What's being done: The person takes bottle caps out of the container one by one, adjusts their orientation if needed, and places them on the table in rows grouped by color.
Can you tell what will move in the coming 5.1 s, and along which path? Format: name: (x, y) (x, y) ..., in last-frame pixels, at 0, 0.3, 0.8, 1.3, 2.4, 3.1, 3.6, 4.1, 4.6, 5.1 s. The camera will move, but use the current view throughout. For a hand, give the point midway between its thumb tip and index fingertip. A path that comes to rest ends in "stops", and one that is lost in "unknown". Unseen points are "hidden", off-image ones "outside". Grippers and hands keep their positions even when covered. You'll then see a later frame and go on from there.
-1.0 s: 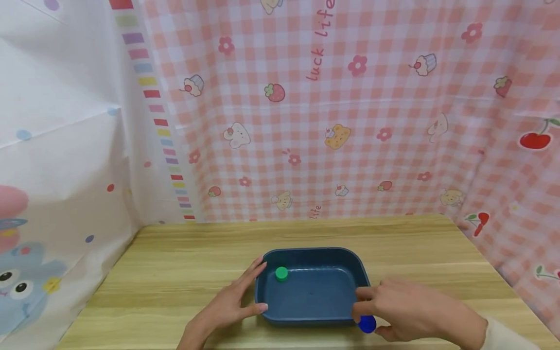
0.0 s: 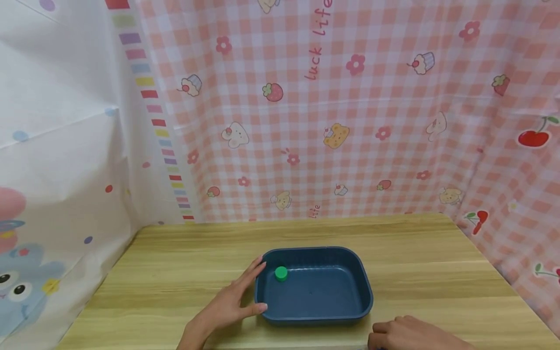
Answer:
right hand: outside outside outside (366, 347) (320, 297) (288, 273) (282, 270) (280, 272) (283, 276) (285, 275)

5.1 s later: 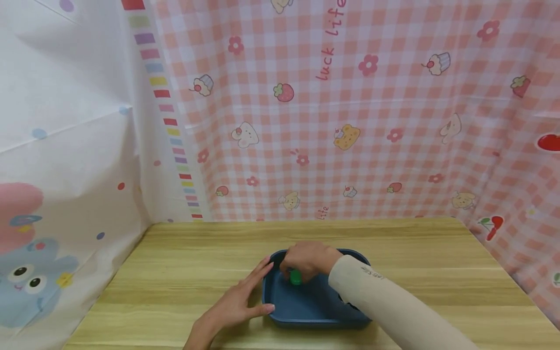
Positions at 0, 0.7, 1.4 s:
green bottle cap: (296, 277) (313, 282) hidden
right hand: (292, 276) (309, 281) unknown

